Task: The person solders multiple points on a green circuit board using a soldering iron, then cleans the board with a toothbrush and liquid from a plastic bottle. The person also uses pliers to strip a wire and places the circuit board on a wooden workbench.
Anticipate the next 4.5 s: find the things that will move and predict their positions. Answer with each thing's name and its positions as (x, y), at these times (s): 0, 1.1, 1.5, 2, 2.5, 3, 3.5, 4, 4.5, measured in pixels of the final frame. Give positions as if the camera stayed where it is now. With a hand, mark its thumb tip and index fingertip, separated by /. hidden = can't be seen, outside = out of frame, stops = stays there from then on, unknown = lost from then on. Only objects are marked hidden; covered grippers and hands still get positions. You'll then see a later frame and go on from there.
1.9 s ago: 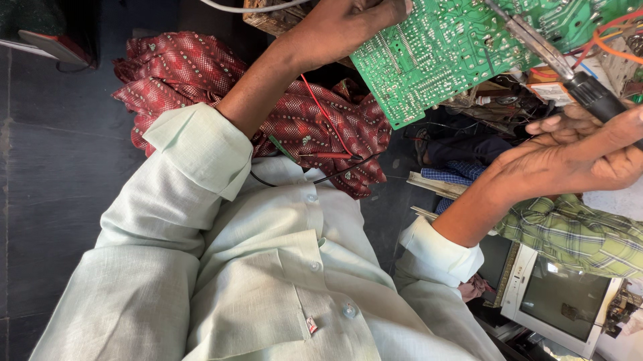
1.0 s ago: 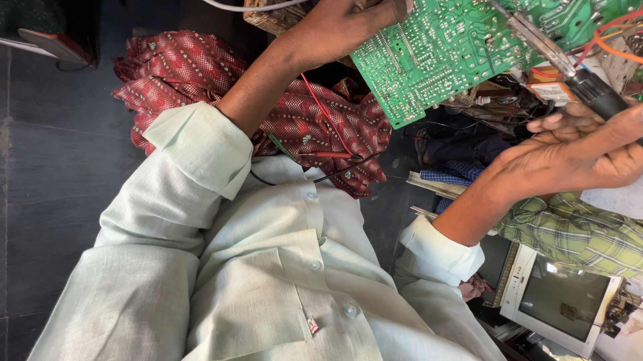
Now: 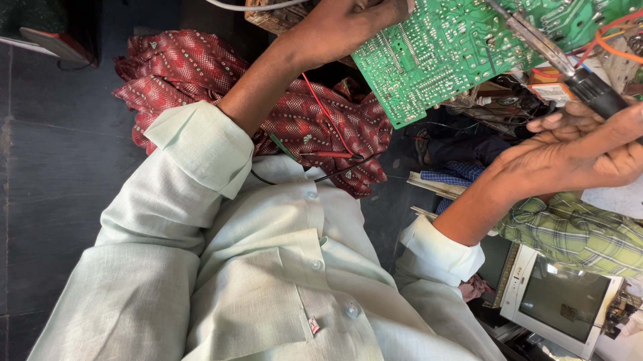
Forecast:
right hand: outside/(598, 116) (642, 120)/(597, 116) outside/(598, 114) (642, 120)/(594, 116) outside/(599, 119) outside/(597, 104) (642, 111)/(596, 105) outside/(608, 99) (638, 115)/(595, 108)

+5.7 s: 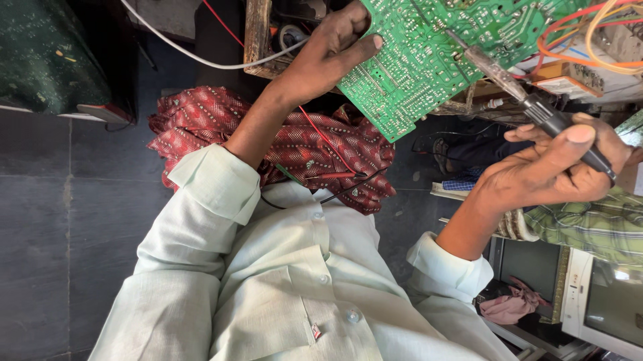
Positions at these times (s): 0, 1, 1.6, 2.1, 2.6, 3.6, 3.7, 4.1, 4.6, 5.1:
black-handled soldering iron: (530, 103) (515, 105) (510, 101) (504, 108) stops
left hand: (379, 43)/(388, 26) (377, 44)/(387, 23) (377, 45)/(388, 24) (377, 42)/(391, 19) (377, 43)/(363, 45) (376, 44)/(360, 45) (375, 44)/(359, 45) (375, 43)/(356, 46) (375, 44)/(361, 44) (377, 43)/(364, 45)
right hand: (595, 132)/(558, 129) (562, 135)/(548, 121) (555, 131)/(543, 120) (541, 141)/(550, 132) (540, 143)/(547, 137) (537, 145)/(544, 136) (539, 145)/(546, 136) (541, 144)/(551, 137) (547, 141)/(556, 130) (543, 140)/(555, 129)

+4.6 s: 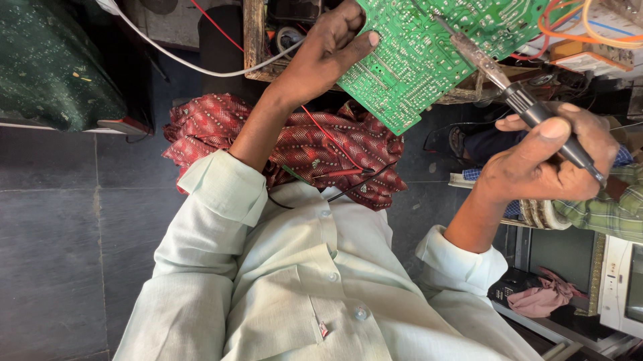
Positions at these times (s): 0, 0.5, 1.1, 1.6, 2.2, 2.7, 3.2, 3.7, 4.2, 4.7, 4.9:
green circuit board: (442, 25) (443, 25) (443, 26) (443, 27) (443, 27) (445, 18) stops
black-handled soldering iron: (513, 93) (512, 91) (512, 90) (512, 92) (511, 92) (534, 92) (531, 89) (546, 77) (521, 90) (520, 94) (530, 100)
left hand: (375, 37)/(361, 39) (376, 37)/(363, 39) (378, 37)/(365, 38) (377, 38)/(364, 40) (377, 39)/(364, 38) (379, 39)/(391, 12) (378, 39)/(390, 11) (379, 38)/(390, 11) (379, 39)/(390, 11) (378, 40)/(390, 10) (377, 40)/(390, 5)
right hand: (561, 124)/(571, 111) (556, 123)/(571, 110) (559, 122)/(572, 111) (558, 124)/(570, 114) (561, 122)/(570, 111) (588, 119)/(582, 112) (594, 113)/(570, 110) (616, 106)/(556, 131) (563, 118)/(581, 105) (564, 124)/(579, 113) (570, 127)/(587, 117)

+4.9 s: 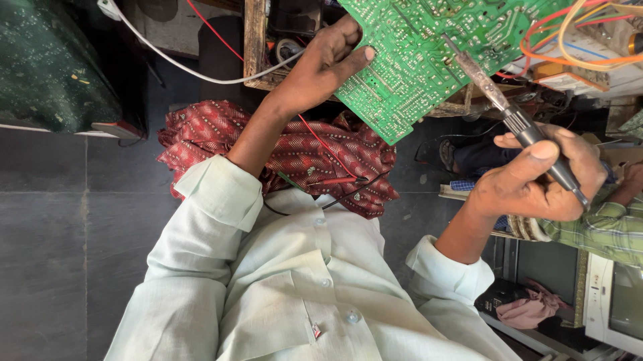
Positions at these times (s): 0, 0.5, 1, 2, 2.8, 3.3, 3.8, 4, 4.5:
green circuit board: (438, 35) (439, 33) (439, 33) (434, 5) (471, 33) (471, 33) (450, 15) (451, 5) (452, 74)
black-handled soldering iron: (512, 116) (497, 108) (485, 99) hidden hidden hidden hidden hidden hidden
left hand: (372, 55)/(385, 24) (372, 55)/(387, 23) (371, 56)/(386, 22) (339, 66)/(328, 64) (320, 50)/(318, 38) (314, 46)/(319, 34) (350, 131)/(363, 92) (348, 110)/(370, 91) (335, 83)/(355, 75)
right hand: (548, 142)/(564, 134) (536, 137)/(551, 125) (519, 123)/(536, 114) outside unknown

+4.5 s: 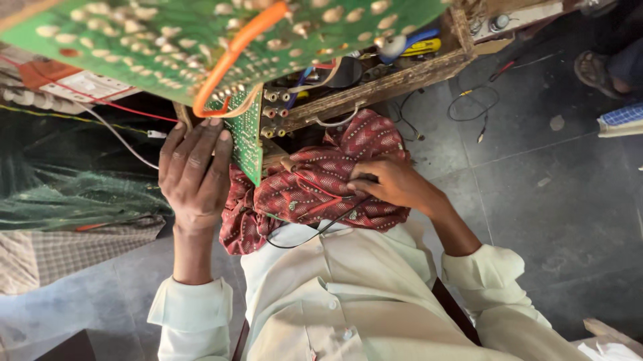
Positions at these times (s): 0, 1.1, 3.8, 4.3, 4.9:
green circuit board: (241, 115) (235, 44) (251, 74) stops
blue toothbrush: hidden (565, 78) (328, 171) (279, 186) (280, 190)
amber plastic bottle: hidden hidden (82, 129) (254, 266) (268, 258)
black bottle cap: hidden hidden hidden (217, 285) (234, 278)
left hand: (223, 143)/(228, 132) (303, 145)/(234, 112) (173, 175)/(117, 132) (238, 297)/(208, 260) (245, 306)/(249, 258)
right hand: (349, 187)/(353, 182) (580, 92)/(621, 62) (323, 250)/(325, 203) (269, 262)/(266, 220) (278, 265)/(275, 226)

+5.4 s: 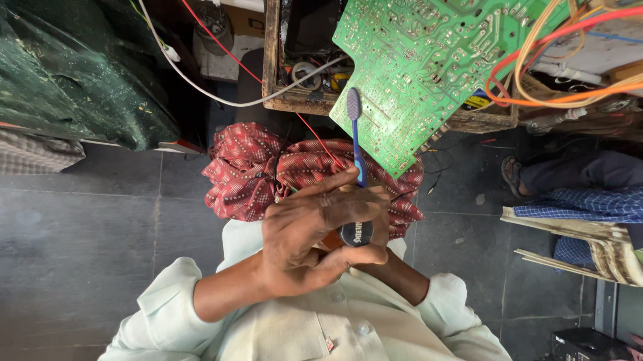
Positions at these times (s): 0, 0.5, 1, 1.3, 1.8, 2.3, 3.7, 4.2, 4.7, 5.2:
green circuit board: (430, 62) (430, 62) (430, 62) (430, 62) (430, 62) (430, 62) (435, 47) stops
blue toothbrush: (360, 168) (355, 165) (348, 167) (358, 157) (414, 188) (409, 195) (496, 87) (502, 80) (489, 75) (461, 85)
amber plastic bottle: (344, 231) (344, 221) (339, 209) (346, 204) (290, 166) (270, 170) (343, 176) stops
black bottle cap: (357, 232) (361, 226) (316, 230) (285, 168) hidden hidden hidden hidden hidden hidden
left hand: (375, 258)/(364, 211) (357, 254)/(372, 211) (353, 255)/(321, 206) (320, 214)/(306, 150) (307, 184)/(287, 139) (290, 178)/(302, 154) (378, 186)/(388, 141) stops
right hand: (313, 225)/(335, 187) (313, 225)/(335, 189) (314, 222)/(336, 187) (318, 231)/(349, 180) (413, 206)/(414, 183) (416, 203)/(411, 191) (533, 93)/(524, 93) (518, 97)/(514, 96) (486, 99)/(491, 95) (461, 106)/(465, 103)

